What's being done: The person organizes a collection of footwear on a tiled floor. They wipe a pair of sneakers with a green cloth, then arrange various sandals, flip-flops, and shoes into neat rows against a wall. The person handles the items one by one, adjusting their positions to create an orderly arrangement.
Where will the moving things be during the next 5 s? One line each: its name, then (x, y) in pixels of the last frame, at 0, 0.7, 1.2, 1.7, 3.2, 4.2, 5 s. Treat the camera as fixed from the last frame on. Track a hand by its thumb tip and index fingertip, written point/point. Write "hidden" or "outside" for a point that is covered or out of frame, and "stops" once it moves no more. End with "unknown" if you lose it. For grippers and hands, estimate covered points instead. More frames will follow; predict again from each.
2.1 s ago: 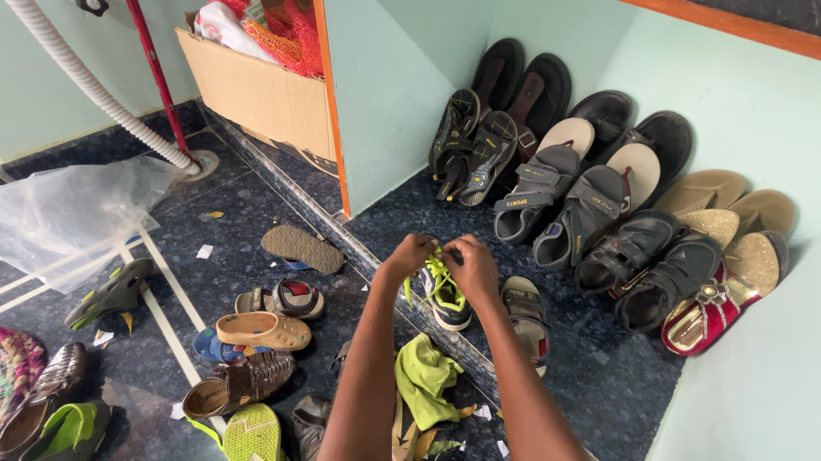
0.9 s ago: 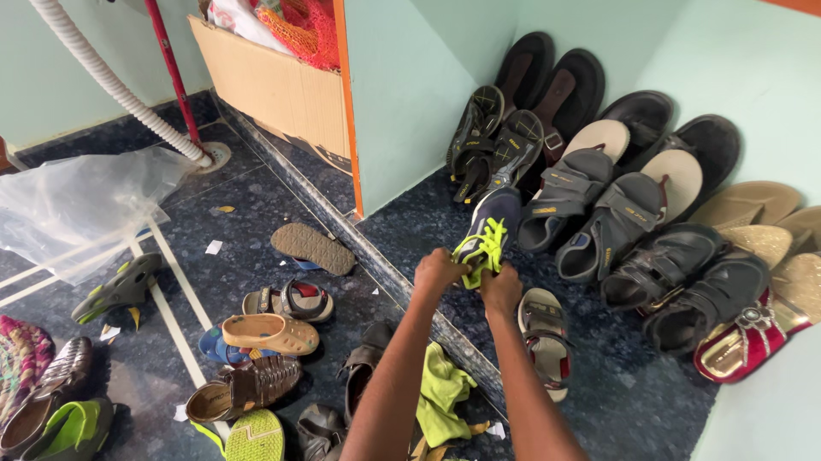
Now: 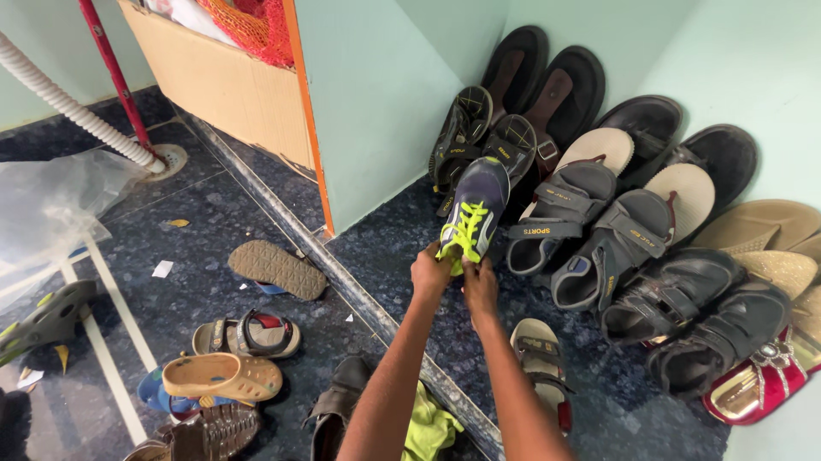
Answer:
navy sneaker with neon laces: (471, 214) (481, 191) stops
left hand: (455, 250)/(441, 243) (452, 235)/(449, 220) (463, 234)/(445, 224) (463, 226)/(439, 226) (465, 243)/(458, 232) (480, 243)/(437, 234) (454, 269)/(440, 249)
right hand: (466, 258)/(469, 256) (471, 248)/(474, 241) (472, 248)/(474, 243) (474, 247)/(473, 245) (471, 252)/(474, 241) (474, 253)/(484, 251) (456, 273)/(474, 251)

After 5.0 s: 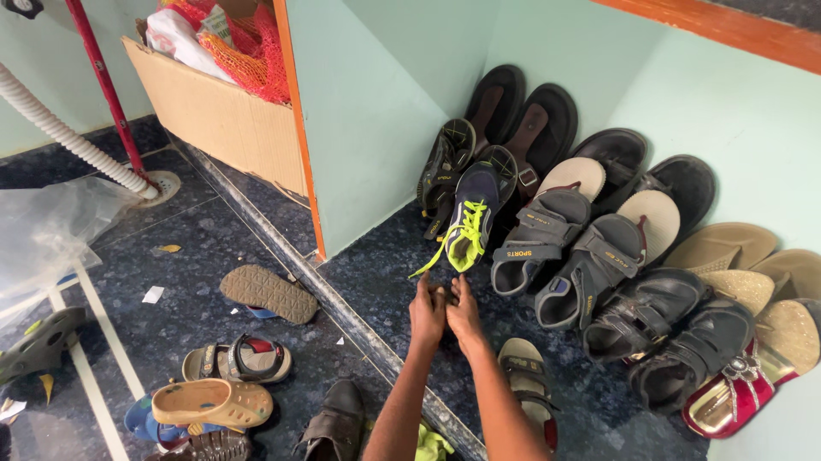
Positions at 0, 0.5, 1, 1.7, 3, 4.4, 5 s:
grey and beige strap sandal: (529, 391) (529, 391) (529, 391) (529, 391) (529, 391) (518, 418) (459, 460)
left hand: (440, 290)/(427, 271) (436, 311)/(434, 285) (430, 341)/(436, 311) (436, 356)/(434, 332) (437, 381)/(437, 337) (427, 423)/(435, 394) (408, 443)/(414, 406)
right hand: (442, 294)/(460, 272) (438, 307)/(439, 289) (437, 344)/(439, 312) (431, 377)/(440, 340) (437, 390)/(445, 344) (509, 387)/(540, 367) (458, 425)/(479, 384)

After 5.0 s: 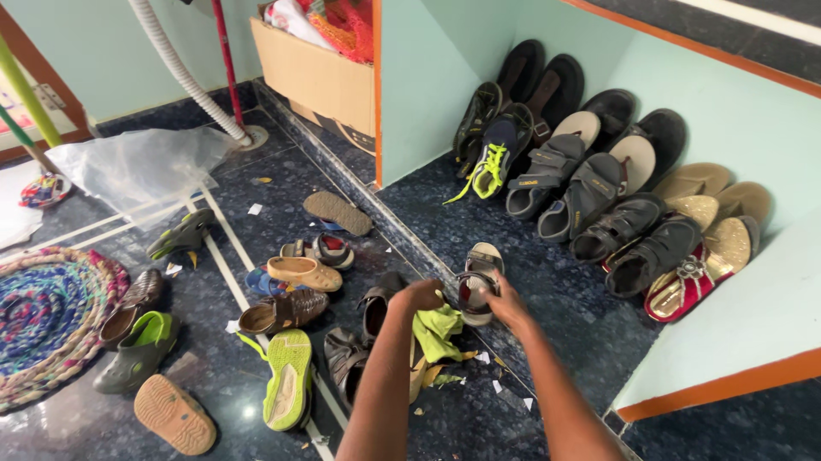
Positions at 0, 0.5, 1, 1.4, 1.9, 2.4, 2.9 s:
grey and beige strap sandal: (478, 283) (478, 292) (478, 292) (478, 292) (478, 292) (488, 268) (492, 262)
green cloth: (437, 333) (434, 315) (422, 306) (416, 275) (471, 257) (524, 294) (530, 296)
left hand: (442, 306)/(446, 287) (411, 299)/(412, 288) (411, 307)/(403, 289) (405, 285)/(400, 272) (481, 278)/(480, 263) (500, 303)/(492, 264) (480, 284)/(481, 258)
right hand: (479, 288)/(495, 267) (431, 335)/(440, 329) (430, 295)/(432, 299) (421, 255)/(422, 259) (498, 214)/(489, 216) (563, 267)/(567, 260) (501, 285)/(514, 277)

